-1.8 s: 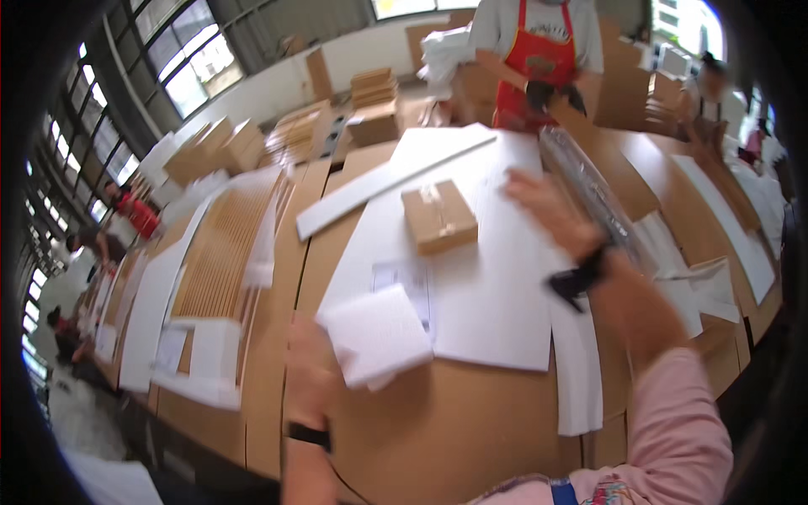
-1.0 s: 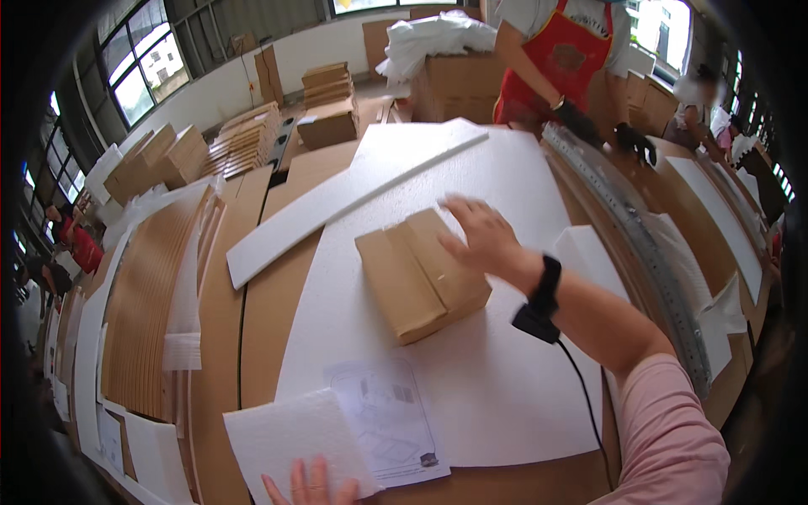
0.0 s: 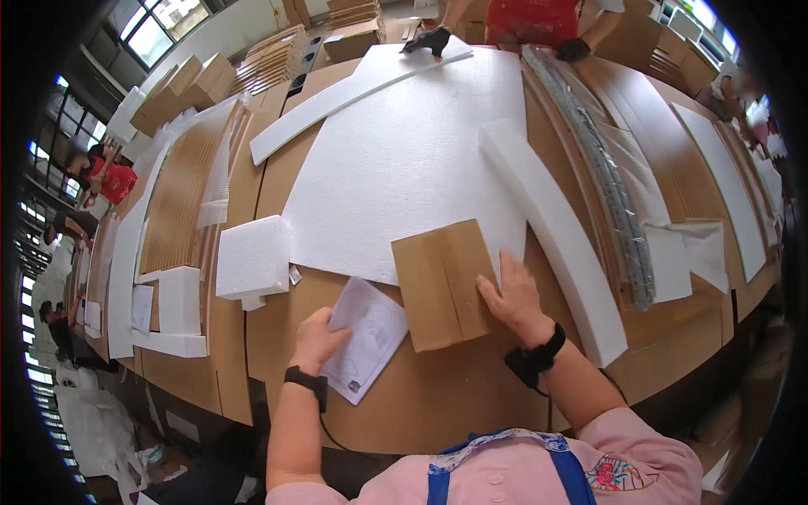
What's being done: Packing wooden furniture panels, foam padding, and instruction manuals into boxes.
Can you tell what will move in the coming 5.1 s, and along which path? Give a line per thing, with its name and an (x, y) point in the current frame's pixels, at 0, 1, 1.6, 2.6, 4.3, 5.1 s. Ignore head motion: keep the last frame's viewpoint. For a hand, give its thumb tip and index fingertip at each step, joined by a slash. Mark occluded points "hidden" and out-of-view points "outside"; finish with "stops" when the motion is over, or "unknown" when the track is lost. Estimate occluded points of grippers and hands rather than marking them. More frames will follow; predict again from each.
small brown cardboard box: (447, 284) (468, 281) hidden (664, 268) hidden (711, 282)
printed instruction manual: (362, 338) (422, 294) (554, 324) (701, 257) (717, 248) (717, 248)
thick square foam block: (254, 258) (254, 258) (254, 258) (254, 258) (273, 234) (684, 348)
short foam strip: (252, 303) (252, 303) hidden hidden (217, 206) (734, 258)
long flat foam strip: (351, 91) (351, 91) (351, 91) (563, 178) (613, 152) (613, 152)
small bagged hardware piece: (294, 274) (289, 274) hidden (714, 232) stops
left hand: (347, 331)/(331, 311) (314, 269)/(310, 271) (503, 321)/(497, 244) (654, 301)/(657, 256) (260, 277)/(252, 273) (712, 271)/(700, 261)
right hand: (484, 281)/(502, 249) (464, 328)/(473, 331) (536, 361)/(532, 328) (684, 289)/(672, 287) (302, 279)/(310, 276) (691, 332)/(690, 319)

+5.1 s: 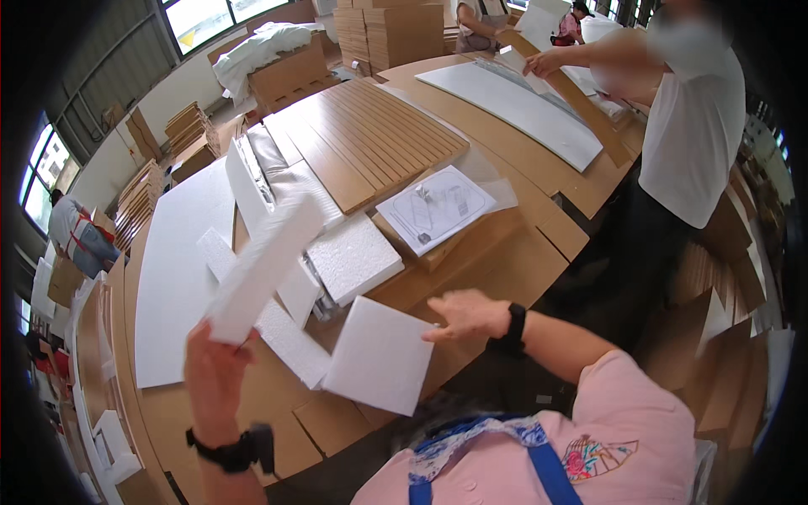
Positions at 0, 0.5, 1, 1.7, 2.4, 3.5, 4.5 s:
printed instruction manual: (436, 208) (436, 208) (436, 208) (464, 221) (425, 210) stops
thick square foam block: (379, 355) (410, 342) (410, 342) (410, 342) (398, 348) (513, 168) (480, 173)
short foam strip: (265, 268) (446, 160) (424, 171) (409, 196) (404, 177) stops
long thick foam bar: (278, 326) (278, 326) (278, 326) (278, 326) (278, 326) (278, 326) (243, 328)
left hand: (198, 316)/(226, 302) (402, 200)/(392, 202) (410, 218)/(392, 203) (464, 268)/(468, 231) (379, 355)/(312, 347) (472, 248)/(449, 206) (272, 352)/(234, 352)
right hand: (430, 321)/(428, 306) (447, 170)/(437, 164) (443, 177)/(439, 166) (412, 198)/(392, 185) (468, 243)/(438, 222) (511, 143)/(505, 143) (529, 112)/(523, 113)

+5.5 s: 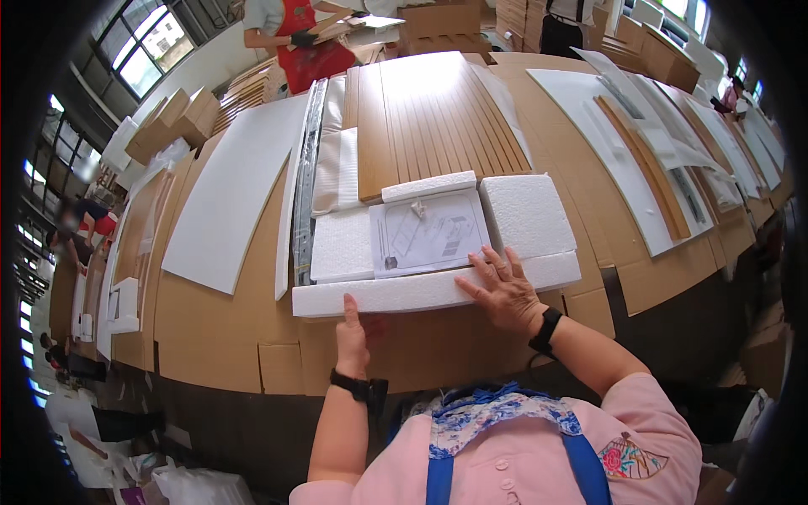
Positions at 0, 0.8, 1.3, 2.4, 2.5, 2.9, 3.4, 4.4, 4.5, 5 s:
long thick foam bar: (436, 289) (461, 285) (461, 285) (461, 285) (461, 285) (461, 285) hidden hidden hidden hidden
translucent foam wrap sheet: (638, 107) (638, 107) (638, 107) (638, 107) (638, 107) (638, 107) (638, 107) (705, 117) (719, 117) (719, 117)
plastic-wrapped metal rails: (669, 170) (669, 170) (669, 170) (669, 170) (669, 170) (669, 170) (669, 170) (654, 153) (655, 154) (695, 148)
left hand: (349, 298)/(376, 313) (307, 280)/(288, 251) (275, 282)/(264, 277) (325, 237)/(311, 234) (330, 225)/(315, 216) (657, 213)/(656, 184) (738, 91)/(729, 74) (671, 196)/(659, 183) (670, 194)/(660, 187) (695, 159)/(683, 155)
right hand: (488, 297)/(464, 278) (491, 299)/(471, 274) (495, 303)/(471, 275) (459, 301)/(452, 257) (464, 309)/(457, 260) (712, 311)/(716, 292) unknown

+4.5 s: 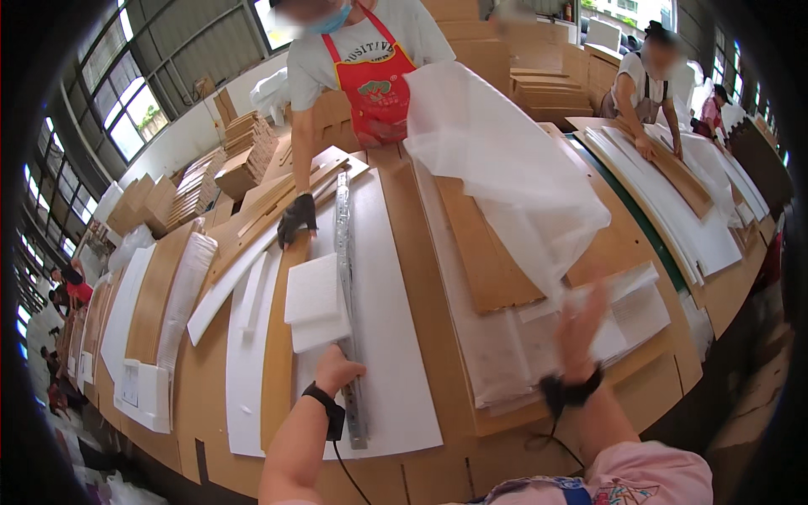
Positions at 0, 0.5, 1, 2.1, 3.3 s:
translucent foam wrap sheet: (505, 170) (505, 170) (505, 170) (412, 183) (366, 247)
plastic-wrapped metal rails: (346, 303) (392, 290) (449, 252) (446, 290) (453, 305)
left hand: (357, 368)/(344, 355) (419, 303)/(407, 294) (480, 298)/(473, 286) (489, 375)/(461, 347) (335, 347)/(328, 318)
right hand: (568, 298)/(587, 275) (443, 414)/(449, 396) (500, 417)/(519, 392) (456, 183)/(456, 189) (393, 349)/(401, 314)

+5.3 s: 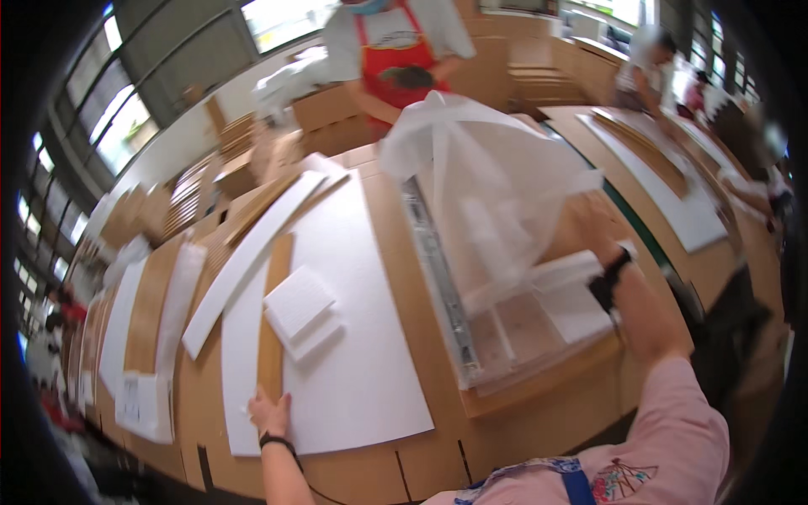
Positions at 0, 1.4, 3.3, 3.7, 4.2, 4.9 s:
translucent foam wrap sheet: (486, 189) (468, 239) stops
long wooden plank: (271, 322) (519, 200) (496, 200) stops
thin square foam pad: (299, 303) (299, 303) (302, 343) (309, 318) (496, 359) (552, 332)
thin square foam pad: (316, 338) (316, 338) (324, 384) (538, 323) (525, 314) (509, 314)
left hand: (291, 401)/(256, 390) (532, 314)/(523, 285) (295, 358)/(288, 343) (299, 348)/(317, 351) (445, 379)/(449, 377) (512, 344)/(485, 317)
right hand: (575, 224)/(579, 208) (545, 307)/(550, 260) (347, 359)/(356, 337) (560, 341)/(564, 312) (534, 342)/(540, 316) (551, 356)/(544, 348)

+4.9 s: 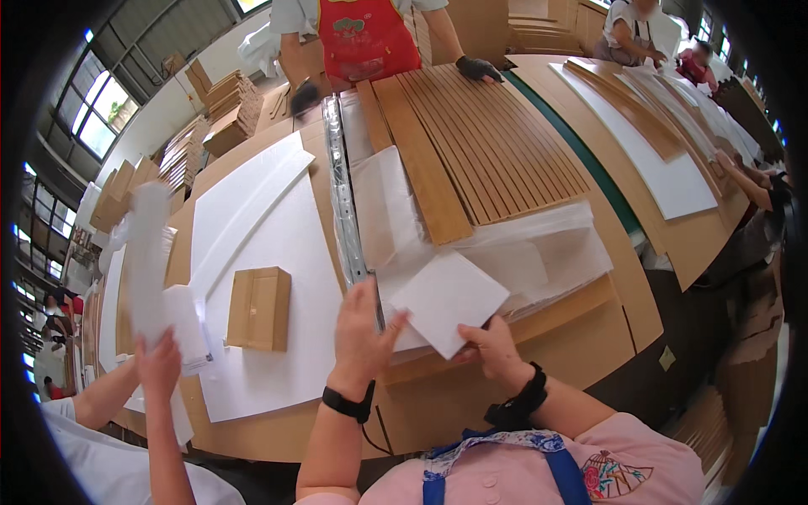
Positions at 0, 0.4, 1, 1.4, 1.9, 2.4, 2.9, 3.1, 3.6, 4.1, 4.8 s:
thin square foam pad: (451, 302) (419, 294) (445, 293) (445, 293) (445, 293) (445, 293) (445, 293) (445, 293) (445, 293) (445, 293) hidden
long thick foam bar: (148, 259) (148, 259) (232, 298) (281, 242) stops
thick square foam block: (181, 326) (181, 326) (181, 326) (181, 326) (198, 303) (210, 273) stops
printed instruction manual: hidden hidden (199, 363) (199, 363) (214, 346) (215, 349) (238, 323) (261, 321) (261, 323) (345, 348) (498, 287)
small brown cardboard box: (259, 308) (259, 308) (259, 308) (259, 308) (259, 308) (259, 308) (259, 308) (260, 270) (259, 275) (345, 255) (477, 247)
small bagged hardware piece: hidden hidden hidden hidden hidden hidden hidden hidden (227, 331) (320, 350) (320, 350)
left hand: (402, 312)/(377, 282) (409, 343)/(417, 311) (207, 368)/(214, 371) (187, 341)/(184, 346) (185, 336)/(203, 329) (199, 331)/(205, 327) (217, 330)/(231, 326) (251, 311)/(258, 315) (236, 327)/(235, 325) (275, 371)/(260, 308) (239, 328)/(220, 330)
right hand: (460, 325)/(458, 315) (443, 334)/(456, 344) (289, 371)/(301, 379) (272, 361)/(256, 345) (233, 344)/(238, 318) (237, 355)/(229, 330) (275, 349)/(264, 324) (290, 321)/(304, 298) (277, 313)/(286, 311) (376, 340)/(374, 324) (542, 305)/(528, 332)

